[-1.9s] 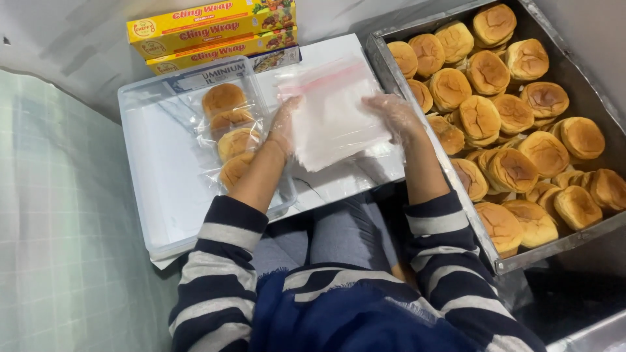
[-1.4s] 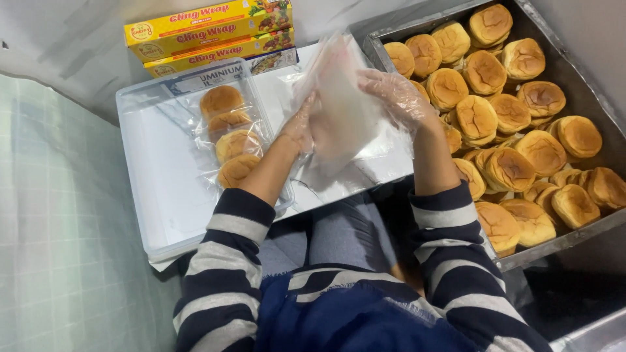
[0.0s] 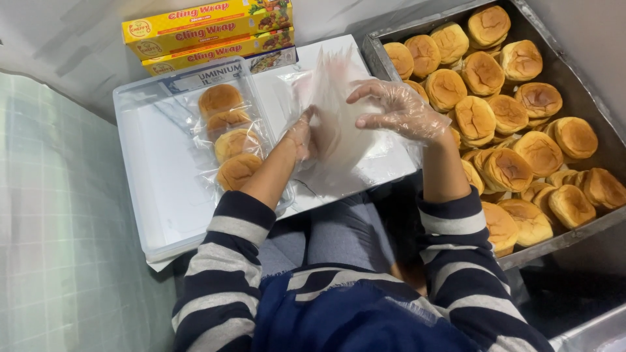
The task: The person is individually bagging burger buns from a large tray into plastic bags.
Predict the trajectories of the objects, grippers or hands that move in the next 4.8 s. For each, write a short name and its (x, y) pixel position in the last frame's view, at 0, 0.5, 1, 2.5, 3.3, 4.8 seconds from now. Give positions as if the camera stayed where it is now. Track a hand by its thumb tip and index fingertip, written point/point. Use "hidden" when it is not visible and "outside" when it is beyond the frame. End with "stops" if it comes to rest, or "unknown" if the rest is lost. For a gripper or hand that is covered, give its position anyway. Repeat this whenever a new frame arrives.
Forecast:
stack of clear plastic bags: (337, 112) (337, 113) (337, 114) (263, 95) (297, 101) (427, 58)
single clear plastic bag: hidden hidden hidden (427, 77) (359, 113) hidden
left hand: (315, 102)/(323, 129) (317, 106)/(327, 128) (314, 105)/(330, 127) (289, 98)/(311, 119) (293, 83)/(294, 103) (287, 101)/(282, 104)
right hand: (352, 120)/(344, 104) (359, 124)/(341, 98) (359, 123)/(345, 115) (432, 53)/(436, 51) (367, 100)/(368, 89) (438, 72)/(438, 67)

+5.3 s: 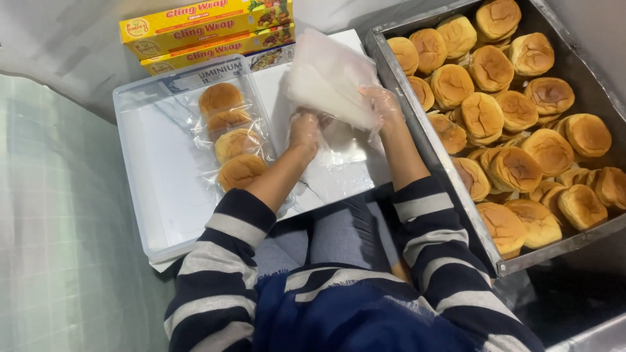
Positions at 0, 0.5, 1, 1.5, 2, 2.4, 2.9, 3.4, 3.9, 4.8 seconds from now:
stack of clear plastic bags: (333, 83) (351, 55) (404, 71) (429, 68) (344, 102) (344, 109) (347, 114) (346, 109) (344, 102) (341, 78)
loose pile of clear plastic bags: (344, 142) (344, 142) (346, 121) (350, 117) (349, 152) (349, 152) hidden hidden hidden hidden
left hand: (322, 109)/(319, 101) (273, 52)/(315, 43) (332, 84)/(334, 80) (339, 109)/(337, 106) (308, 101)/(311, 107) (325, 115)/(317, 118) (324, 120)/(322, 124) (332, 97)/(320, 107) (335, 94)/(321, 98) (330, 114)/(334, 94)
right hand: (365, 86)/(365, 88) (382, 61)/(391, 46) (428, 80)/(439, 62) (452, 65)/(458, 67) (366, 99)/(381, 84) (370, 104)/(376, 81) (379, 102)/(388, 97) (380, 102)/(381, 101) (380, 103)/(379, 96) (382, 100)/(365, 88)

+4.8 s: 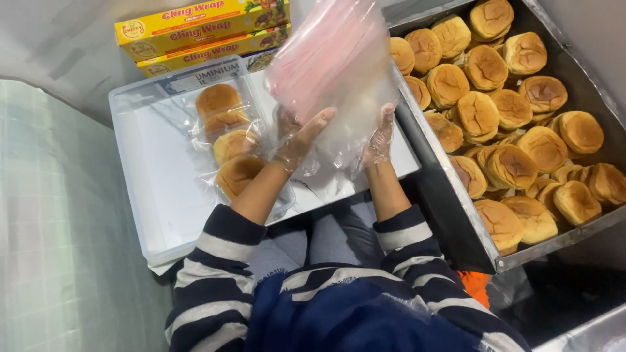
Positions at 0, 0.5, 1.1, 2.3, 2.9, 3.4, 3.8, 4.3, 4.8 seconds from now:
stack of clear plastic bags: (335, 78) (342, 79) (340, 94) (337, 108) (342, 104) (336, 98) stops
single clear plastic bag: hidden hidden hidden hidden hidden hidden (338, 96) (339, 100) (416, 71)
left hand: (324, 114)/(328, 94) (303, 77)/(306, 72) (307, 89)/(287, 78) (319, 97)/(306, 103) (330, 109)/(314, 107) (356, 138)/(322, 105) (353, 138)/(321, 106) (351, 139)/(322, 106) (339, 103)/(296, 87)
right hand: (375, 100)/(358, 88) (361, 110)/(367, 106) (357, 118)/(360, 113) (360, 103)/(369, 89) (382, 99)/(384, 87) (372, 110)/(377, 92) (364, 82)/(364, 79) (353, 78)/(358, 70) (401, 69)/(418, 66)

